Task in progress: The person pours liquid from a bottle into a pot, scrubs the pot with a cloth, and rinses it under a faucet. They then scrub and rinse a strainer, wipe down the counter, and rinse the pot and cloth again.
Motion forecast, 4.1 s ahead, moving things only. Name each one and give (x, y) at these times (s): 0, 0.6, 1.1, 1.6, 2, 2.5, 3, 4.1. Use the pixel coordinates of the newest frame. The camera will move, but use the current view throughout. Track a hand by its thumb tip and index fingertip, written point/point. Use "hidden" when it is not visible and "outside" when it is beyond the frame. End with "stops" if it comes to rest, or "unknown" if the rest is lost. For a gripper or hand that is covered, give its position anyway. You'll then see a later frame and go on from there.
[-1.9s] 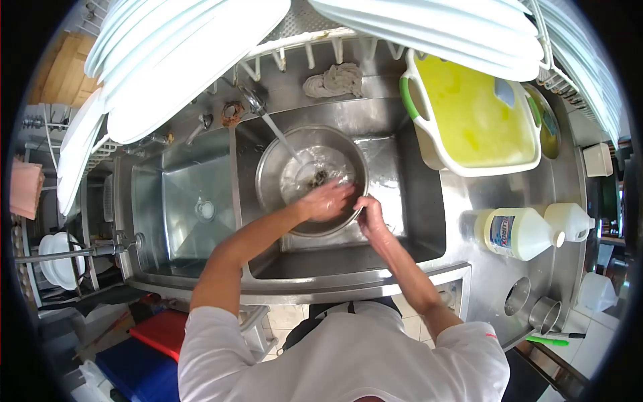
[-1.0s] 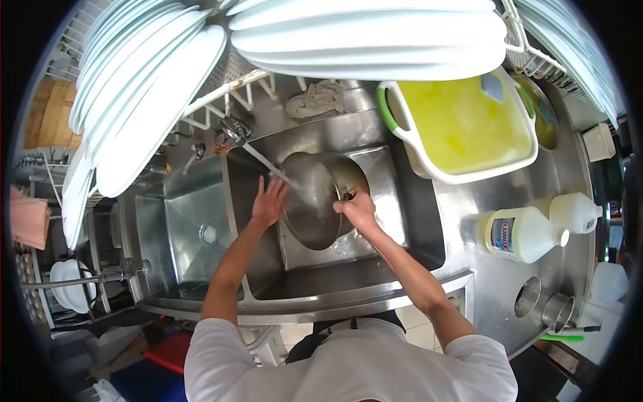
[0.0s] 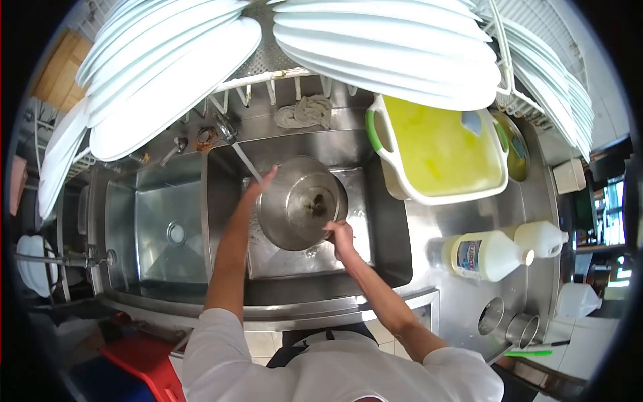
large steel pot: (301, 203) (279, 199) (280, 194) (282, 238) (298, 206) (285, 207) (286, 217) (279, 215)
left hand: (277, 169)/(272, 174) (293, 212)/(286, 199) (308, 201)/(293, 192) (242, 212)/(245, 217) (260, 174)/(261, 185) (277, 167)/(254, 167) (245, 205)/(247, 213) (315, 242)/(315, 231)
right hand: (328, 226)/(332, 226) (300, 218)/(294, 217) (308, 207)/(298, 210) (322, 217)/(321, 225) (324, 234)/(332, 229) (318, 218)/(308, 220) (317, 205)/(320, 205) (279, 213)/(272, 215)

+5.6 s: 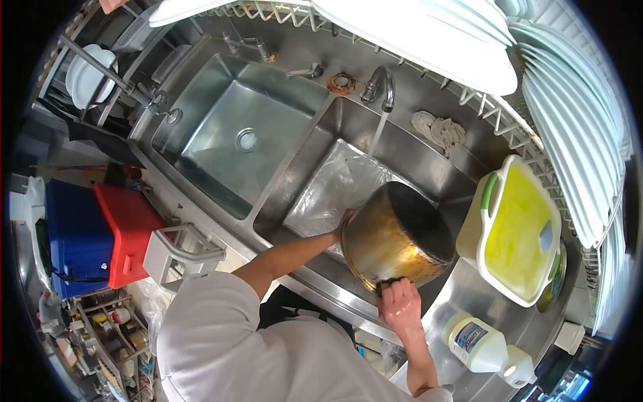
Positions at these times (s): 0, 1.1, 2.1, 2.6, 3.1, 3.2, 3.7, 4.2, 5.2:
large steel pot: (397, 239) (409, 371) outside outside outside outside outside outside (491, 372)
rusty orange faucet handle: (342, 83) (348, 87) (346, 106) stops
left hand: (369, 222)/(372, 219) (373, 97)/(372, 94) (356, 293)/(368, 292) (325, 287)/(335, 284) (300, 280)/(310, 278) (296, 274)/(305, 272) (294, 269)/(299, 264) (300, 294)/(305, 289) (204, 275)/(207, 272)
right hand: (384, 299)/(386, 292) outside outside outside outside outside outside outside (473, 386)/(471, 383)

